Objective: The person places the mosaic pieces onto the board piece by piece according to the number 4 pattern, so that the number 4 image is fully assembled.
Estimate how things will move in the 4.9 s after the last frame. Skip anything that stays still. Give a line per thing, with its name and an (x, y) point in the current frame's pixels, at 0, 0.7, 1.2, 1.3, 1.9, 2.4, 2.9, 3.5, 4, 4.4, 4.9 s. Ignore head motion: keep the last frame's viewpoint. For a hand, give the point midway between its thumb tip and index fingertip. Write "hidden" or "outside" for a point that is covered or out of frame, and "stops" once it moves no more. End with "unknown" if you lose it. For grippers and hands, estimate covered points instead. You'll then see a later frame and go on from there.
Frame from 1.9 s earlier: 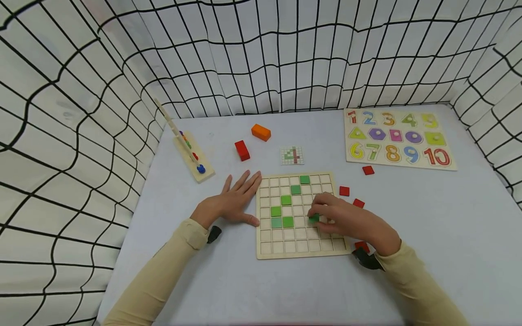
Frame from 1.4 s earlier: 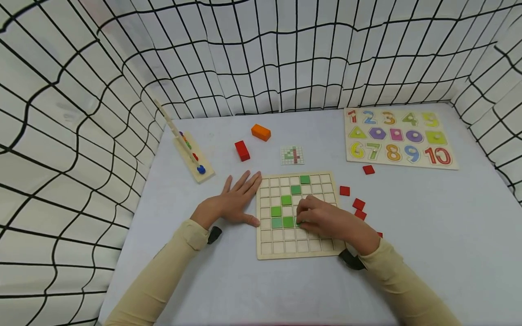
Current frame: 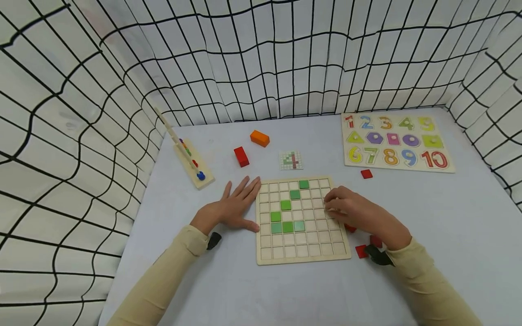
red square tile: (342, 195) (342, 195) (329, 194) (322, 193) (304, 194) stops
red square tile: (357, 208) (357, 208) (357, 208) (357, 208) (357, 208) (357, 208) (357, 208) (357, 208) (357, 208) (357, 207) (346, 203)
right hand: (318, 213) (333, 202) (318, 200) (312, 198) (293, 200) (295, 198) (296, 200) (317, 204) (339, 211) (343, 214) (333, 211)

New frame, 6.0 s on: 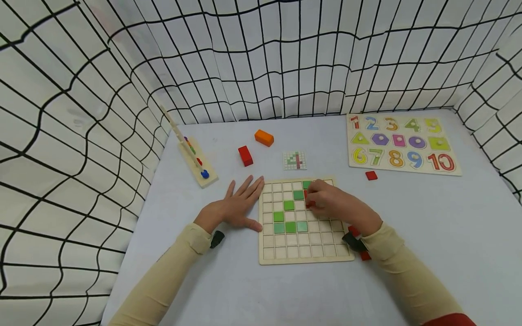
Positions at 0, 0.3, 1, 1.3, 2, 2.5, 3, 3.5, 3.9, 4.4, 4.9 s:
red square tile: (363, 224) (363, 224) (363, 224) (363, 224) (362, 222) (360, 217) (346, 215) (327, 211) (312, 215) stops
right hand: (299, 207) (300, 208) (320, 212) (331, 216) (351, 229) (349, 226) (335, 222) (316, 217) (303, 218) (303, 221) (332, 222)

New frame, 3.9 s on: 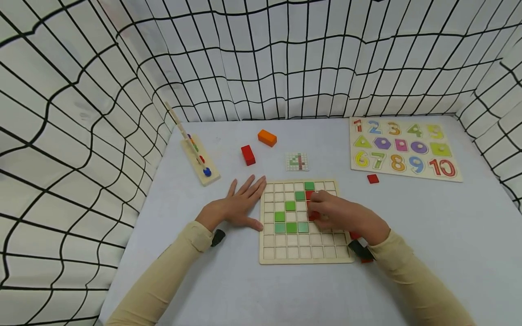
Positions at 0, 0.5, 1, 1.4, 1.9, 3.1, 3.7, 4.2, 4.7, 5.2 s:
red square tile: (355, 235) (355, 235) (355, 235) (355, 235) (355, 233) (326, 222) (315, 226) stops
right hand: (304, 218) (304, 222) (334, 223) (344, 232) (345, 236) (314, 226) (305, 229) (305, 233) (321, 232) (339, 239)

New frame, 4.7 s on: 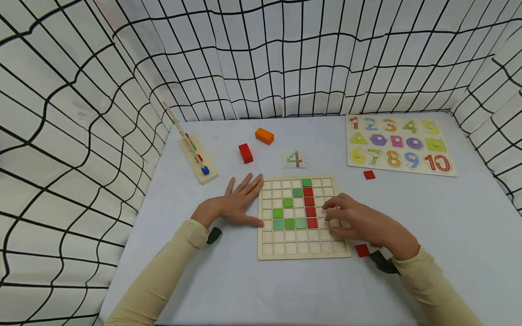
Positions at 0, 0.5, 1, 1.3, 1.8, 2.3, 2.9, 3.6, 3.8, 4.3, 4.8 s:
red square tile: (363, 250) (363, 250) (364, 250) (362, 248) (352, 240) (335, 237) (312, 234) stops
right hand: (318, 228) (336, 235) (347, 256) (346, 253) (338, 245) (322, 241) (302, 240) (314, 238) (320, 238) (339, 241) (361, 244)

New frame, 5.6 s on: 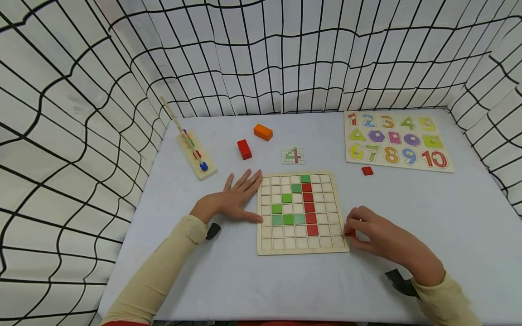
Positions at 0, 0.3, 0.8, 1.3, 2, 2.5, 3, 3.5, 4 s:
red square tile: (350, 232) (335, 232) (315, 241) stops
red square tile: (367, 170) (367, 170) (367, 170) (367, 170) (367, 170) (367, 170) (366, 170) (361, 183) (358, 192)
right hand: (338, 238) (323, 239) (304, 246) (302, 249) (321, 223) (341, 201) (356, 181) (349, 188) (347, 197)

